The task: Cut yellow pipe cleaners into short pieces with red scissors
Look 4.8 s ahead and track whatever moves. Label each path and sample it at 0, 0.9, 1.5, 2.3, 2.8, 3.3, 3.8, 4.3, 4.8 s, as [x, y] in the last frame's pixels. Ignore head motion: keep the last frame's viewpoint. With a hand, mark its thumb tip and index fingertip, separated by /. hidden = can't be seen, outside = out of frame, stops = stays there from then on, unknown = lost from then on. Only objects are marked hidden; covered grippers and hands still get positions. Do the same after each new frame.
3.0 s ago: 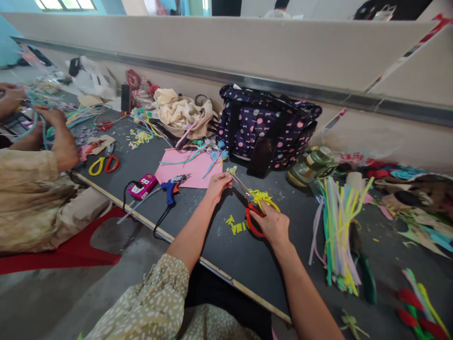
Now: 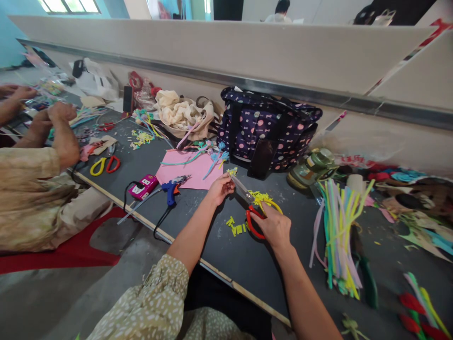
red and yellow handled scissors: [252, 202] [252, 202] [253, 202] [256, 199] [258, 200] [256, 198] [271, 195] stops
left hand: [234, 180]/[233, 178] [233, 176]/[231, 178] [233, 177]/[231, 179] [229, 174]/[228, 176] [232, 175]/[229, 178] [222, 173]/[219, 177] [246, 194]/[246, 196] [247, 214]/[247, 213] [247, 224]/[248, 223]
right hand: [252, 212]/[259, 204] [252, 212]/[260, 207] [251, 212]/[260, 209] [252, 210]/[264, 205] [257, 209]/[267, 202] [257, 209]/[265, 202] [267, 204]/[274, 207] stops

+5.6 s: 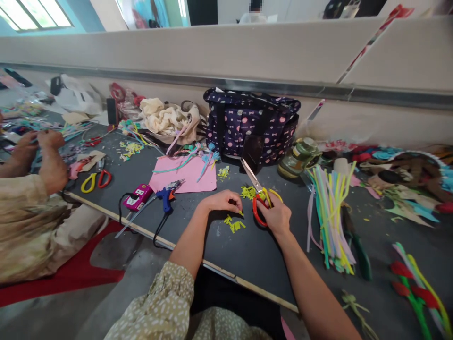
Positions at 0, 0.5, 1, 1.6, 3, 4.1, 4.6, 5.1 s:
red and yellow handled scissors: [260, 192] [254, 194] [246, 197] [245, 197] stops
short yellow pipe cleaner piece: [241, 213] [226, 178] [221, 174] stops
left hand: [240, 214]/[241, 212] [230, 182]/[228, 181] [221, 175]/[221, 174] stops
right hand: [257, 201]/[263, 200] [253, 204]/[260, 196] [248, 209]/[253, 197] [246, 209]/[251, 197] [244, 208]/[249, 202] [245, 208]/[250, 200] [244, 209]/[249, 201] [244, 209]/[248, 204]

